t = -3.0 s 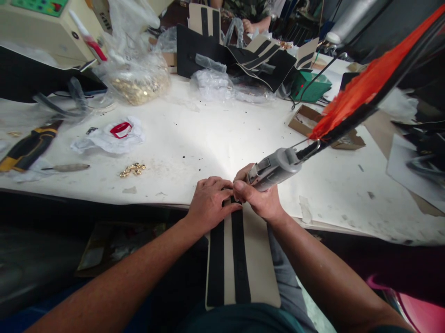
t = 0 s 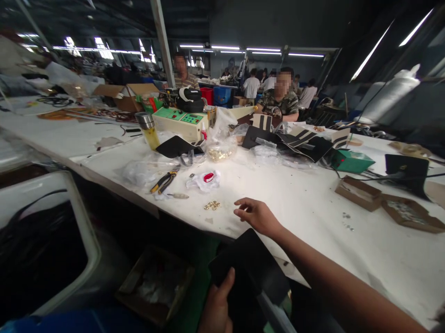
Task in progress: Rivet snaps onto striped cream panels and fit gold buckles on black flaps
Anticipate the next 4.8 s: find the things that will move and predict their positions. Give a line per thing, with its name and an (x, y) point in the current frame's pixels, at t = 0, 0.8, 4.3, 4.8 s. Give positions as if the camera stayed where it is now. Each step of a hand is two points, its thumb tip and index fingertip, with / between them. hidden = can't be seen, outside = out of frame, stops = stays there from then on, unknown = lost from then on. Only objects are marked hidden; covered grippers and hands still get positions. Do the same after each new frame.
black and striped cream panel with handle: (250, 273) (249, 264) hidden (302, 263)
left hand: (232, 265)/(228, 259) (244, 258)/(239, 252) unknown
right hand: (235, 213)/(234, 209) (268, 230)/(269, 232) unknown

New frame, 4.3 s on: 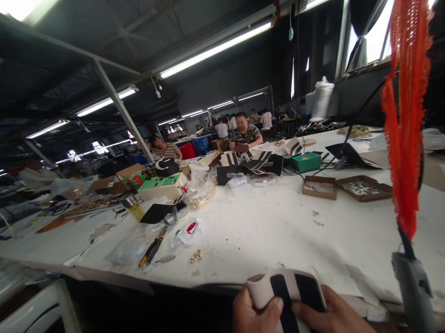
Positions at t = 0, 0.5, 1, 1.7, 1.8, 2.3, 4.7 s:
black and striped cream panel with handle: hidden (281, 286) (287, 308) outside outside outside (294, 306)
small gold buckle: hidden hidden hidden (310, 321) (313, 326) outside hidden

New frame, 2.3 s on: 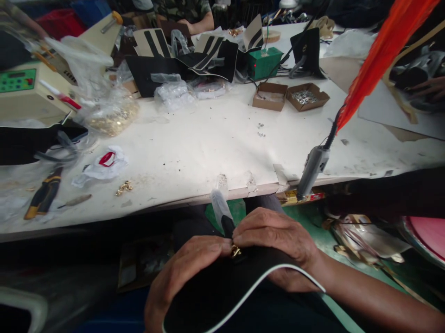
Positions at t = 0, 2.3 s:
black and striped cream panel with handle: (233, 282) (224, 208)
left hand: (221, 275)/(216, 252) (213, 179)/(216, 175)
right hand: (264, 280)/(229, 247) (220, 176)/(227, 172)

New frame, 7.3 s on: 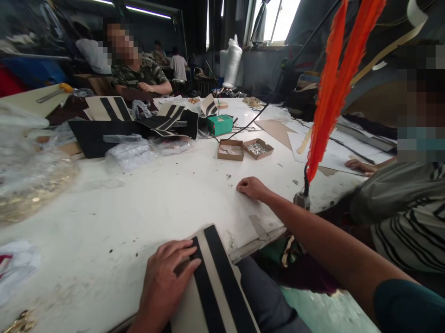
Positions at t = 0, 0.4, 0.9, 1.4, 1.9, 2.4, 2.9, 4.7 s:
grey electric screwdriver: (301, 203) (301, 203) (301, 203) (301, 203) (301, 203) (301, 203) (301, 203) (275, 212)
black and striped cream panel with handle: (209, 291) (211, 274) (209, 287) (211, 279) (218, 326) (221, 332) outside (217, 329)
right hand: (239, 189)/(238, 191) (237, 188)/(237, 187) (238, 188)/(237, 189) (234, 188)/(237, 188) (239, 187)/(239, 191) (201, 253)/(205, 258) (200, 257)/(200, 261) (252, 232)/(250, 225)

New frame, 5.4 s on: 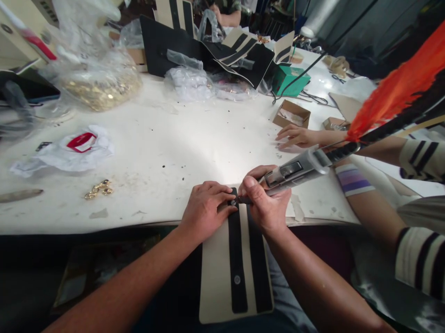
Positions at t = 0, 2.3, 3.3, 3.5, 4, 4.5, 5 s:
grey electric screwdriver: (292, 173) (275, 179) (264, 186) (264, 190) (313, 180) (329, 218) (329, 218)
left hand: (234, 206)/(235, 201) (239, 204)/(237, 203) (236, 204)/(234, 200) (236, 202)/(236, 199) (240, 206)/(238, 199) (239, 205)/(235, 198) (234, 242)/(223, 210)
right hand: (244, 178)/(253, 188) (240, 190)/(248, 194) (232, 212)/(236, 199) (236, 223)/(228, 197) (292, 192)/(275, 186) (321, 228)/(330, 213) (245, 299)/(232, 264)

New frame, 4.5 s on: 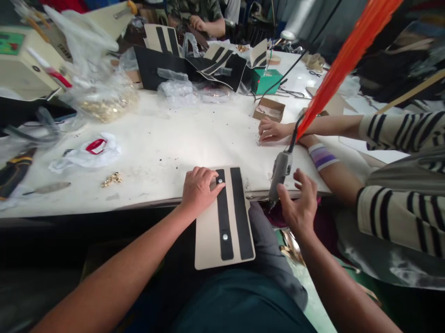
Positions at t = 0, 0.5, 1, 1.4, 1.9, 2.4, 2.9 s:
black and striped cream panel with handle: (224, 220) (209, 208) (190, 240) (201, 229) (207, 236) (207, 235) (206, 230)
small gold buckle: hidden (209, 178) (202, 191) (210, 193) (212, 195) (213, 197) (193, 177)
left hand: (222, 184)/(218, 178) (208, 198)/(204, 182) (179, 200)/(187, 192) (187, 203)/(193, 193) (194, 199)/(202, 194) (190, 199)/(197, 193) (174, 182)/(184, 183)
right hand: (280, 188)/(288, 177) (218, 236)/(208, 213) (210, 208)/(212, 197) (214, 201)/(213, 196) (216, 207)/(210, 198) (212, 205)/(209, 198) (229, 210)/(228, 193)

